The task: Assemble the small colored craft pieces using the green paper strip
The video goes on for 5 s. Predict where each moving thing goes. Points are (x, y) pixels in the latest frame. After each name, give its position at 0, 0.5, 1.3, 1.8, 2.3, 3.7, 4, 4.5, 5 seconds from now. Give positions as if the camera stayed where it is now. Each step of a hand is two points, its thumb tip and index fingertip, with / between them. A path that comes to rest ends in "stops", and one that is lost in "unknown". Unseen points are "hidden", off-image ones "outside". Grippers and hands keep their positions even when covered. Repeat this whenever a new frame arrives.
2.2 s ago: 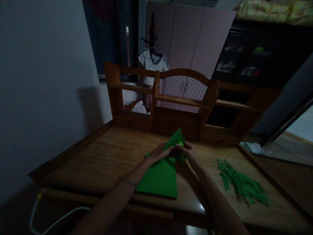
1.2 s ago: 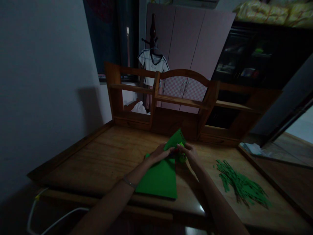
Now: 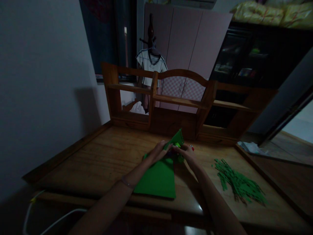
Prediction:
small green paper square with punched edge: (176, 140) (174, 138) (173, 138) (173, 137) (166, 134) stops
green craft punch: (177, 146) (178, 145) (189, 143) (181, 145) (175, 150) (174, 154) stops
left hand: (172, 145)/(173, 146) (171, 143)/(172, 144) (171, 142)/(172, 144) (170, 141)/(171, 144) (164, 141)/(164, 142) (164, 137)/(164, 144) stops
right hand: (176, 147)/(175, 148) (178, 144)/(176, 149) (195, 138)/(186, 143) (183, 142)/(180, 146) (173, 153)/(172, 147) (173, 155)/(170, 152) (173, 154)/(171, 151) (183, 143)/(181, 142) (182, 144)/(180, 143)

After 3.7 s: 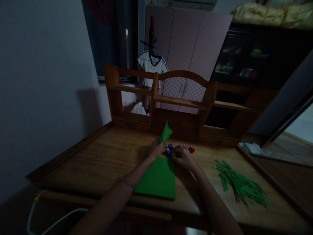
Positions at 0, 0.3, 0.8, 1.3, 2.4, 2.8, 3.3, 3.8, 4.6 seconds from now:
small green paper square with punched edge: (166, 133) (166, 133) (165, 132) (165, 132) (165, 132) (165, 132) (166, 132) (161, 129) (161, 129)
right hand: (174, 156)/(171, 152) (174, 155)/(171, 152) (183, 144)/(182, 143) (182, 145)/(181, 144) (183, 144)/(182, 139) (182, 145)/(180, 143) (175, 149)/(175, 136) (167, 154)/(165, 141) (167, 154)/(166, 140)

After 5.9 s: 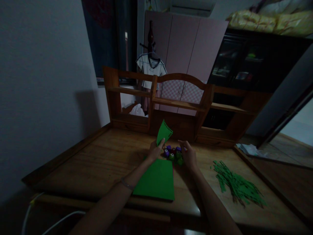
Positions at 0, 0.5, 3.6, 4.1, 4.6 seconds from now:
red craft punch: hidden hidden (199, 148) (193, 146) (185, 142)
right hand: (182, 145)/(180, 142) (188, 143)/(187, 142) (206, 142)/(197, 146) (188, 146)/(191, 142) (184, 146)/(184, 141)

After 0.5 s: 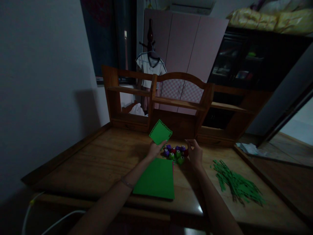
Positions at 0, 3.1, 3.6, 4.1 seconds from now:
red craft punch: hidden (199, 147) (193, 145) (185, 142)
right hand: (188, 143)/(187, 141) (206, 141)/(197, 145) (188, 145)/(191, 141) (183, 145)/(184, 140)

